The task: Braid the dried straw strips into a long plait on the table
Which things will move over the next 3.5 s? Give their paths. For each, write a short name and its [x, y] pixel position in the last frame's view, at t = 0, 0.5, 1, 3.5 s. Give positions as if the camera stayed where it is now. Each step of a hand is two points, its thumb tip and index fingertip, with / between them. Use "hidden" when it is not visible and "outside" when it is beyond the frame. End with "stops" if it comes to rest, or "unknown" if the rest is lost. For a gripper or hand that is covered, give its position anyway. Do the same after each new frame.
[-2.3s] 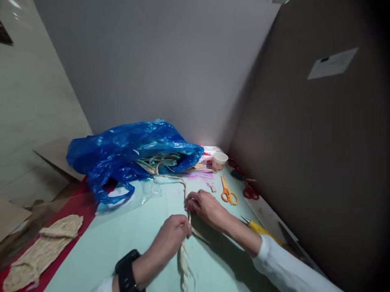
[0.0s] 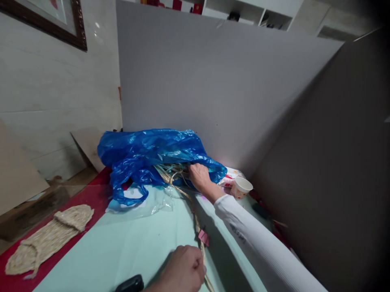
braided straw plait: [197, 223] [197, 224] [197, 222] [202, 235]
left hand: [200, 272]/[199, 279] [200, 270]/[198, 277] [201, 270]/[201, 281] [163, 202]/[176, 202]
right hand: [187, 174]/[188, 169] [199, 167]/[196, 169] [200, 174]/[200, 173] unknown

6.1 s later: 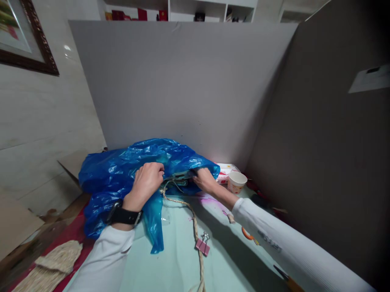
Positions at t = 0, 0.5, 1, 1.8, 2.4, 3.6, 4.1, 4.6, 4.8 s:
blue plastic bag: [141, 177] [141, 176] [140, 175] [133, 176] [140, 179] stops
pale dried straw strip: hidden hidden hidden [224, 196] outside [285, 231] [213, 221] outside outside
left hand: [162, 172]/[165, 175] [177, 179]/[180, 169] [173, 183]/[175, 171] [172, 185]/[175, 180] [261, 278]/[250, 241] [287, 270]/[283, 267] [208, 227]/[207, 254] outside outside
right hand: [193, 174]/[188, 171] [182, 172]/[181, 166] unknown

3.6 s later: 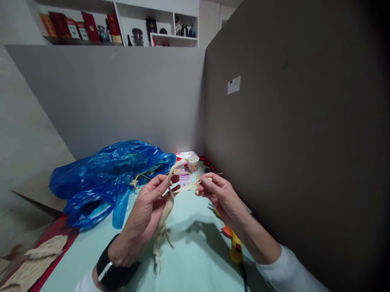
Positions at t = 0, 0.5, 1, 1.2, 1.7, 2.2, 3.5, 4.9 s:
pale dried straw strip: [175, 168] [139, 171] [155, 204] [160, 212] [171, 237] [201, 250] [194, 271] [201, 266]
pale dried straw strip: [166, 211] [262, 216] [248, 225] [232, 218] stops
left hand: [171, 181]/[172, 181] [139, 175]/[135, 183] [160, 208]/[158, 204] [166, 214]/[166, 211] [177, 245]/[180, 257] outside [165, 222]/[162, 225] [160, 230]/[157, 235]
right hand: [203, 179]/[201, 182] [253, 155]/[257, 159] [224, 185]/[219, 175] [216, 186]/[212, 179] [176, 204]/[172, 208] [191, 195]/[195, 199] [167, 228]/[168, 234] [180, 215]/[181, 224]

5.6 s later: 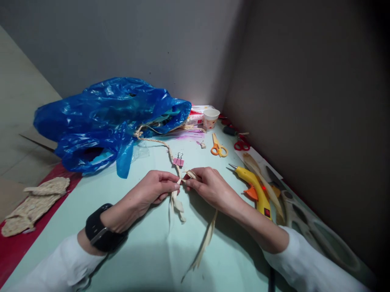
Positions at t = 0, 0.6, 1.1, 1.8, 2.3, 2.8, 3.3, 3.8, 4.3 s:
pale dried straw strip: [211, 225] [210, 222] [212, 209] [212, 221] [212, 224] [196, 226] [215, 231] [213, 245] [212, 233]
left hand: [183, 186]/[181, 184] [184, 180]/[180, 184] [182, 180]/[178, 183] [182, 180]/[179, 182] [183, 181]/[180, 183] [182, 180]/[179, 182] [183, 182]/[180, 185] [183, 181]/[181, 182] [183, 177]/[181, 181]
right hand: [190, 180]/[190, 189] [191, 181]/[194, 188] [204, 156]/[202, 162] [190, 169]/[188, 174] [188, 174]/[189, 180] [182, 180]/[185, 184] [188, 183]/[185, 185] [187, 189]/[184, 188] [183, 180]/[183, 183]

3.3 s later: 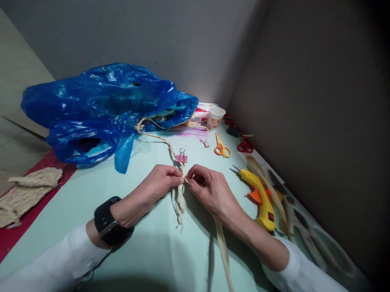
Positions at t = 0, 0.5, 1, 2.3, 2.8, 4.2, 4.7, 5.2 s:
pale dried straw strip: [220, 234] [219, 248] [219, 236] [196, 232] [204, 230] [205, 218] [205, 220] [205, 223]
left hand: [188, 181]/[184, 184] [187, 180]/[185, 181] [187, 176]/[185, 180] [188, 180]/[187, 180] [187, 183]/[185, 184] [183, 209]/[183, 197] [193, 178]/[189, 186] [187, 181]/[186, 188]
right hand: [192, 182]/[189, 184] [192, 188]/[187, 188] [188, 179]/[187, 182] [195, 189]/[190, 190] [197, 197]/[196, 198] [186, 184]/[189, 195] [191, 181]/[192, 191] [193, 180]/[193, 193]

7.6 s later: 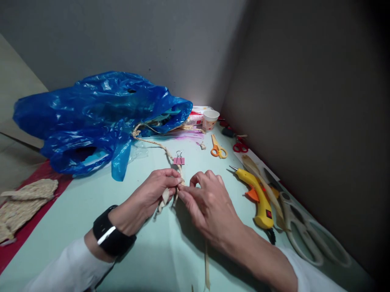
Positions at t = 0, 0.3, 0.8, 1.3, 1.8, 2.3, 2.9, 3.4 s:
pale dried straw strip: [207, 255] [184, 232] [179, 236] [179, 235] [180, 235] [182, 236] [186, 238] [200, 255]
left hand: [185, 184]/[180, 180] [184, 183]/[181, 181] [186, 183]/[182, 183] [188, 180]/[184, 182] [187, 180]/[182, 183] [186, 182]/[183, 183] [182, 188]/[182, 200] [187, 207]/[191, 212]
right hand: [182, 192]/[181, 197] [187, 182]/[183, 180] [183, 185]/[186, 195] [188, 180]/[188, 189] [191, 184]/[190, 192] [186, 181]/[189, 192] [189, 184]/[189, 193] [188, 185]/[188, 195]

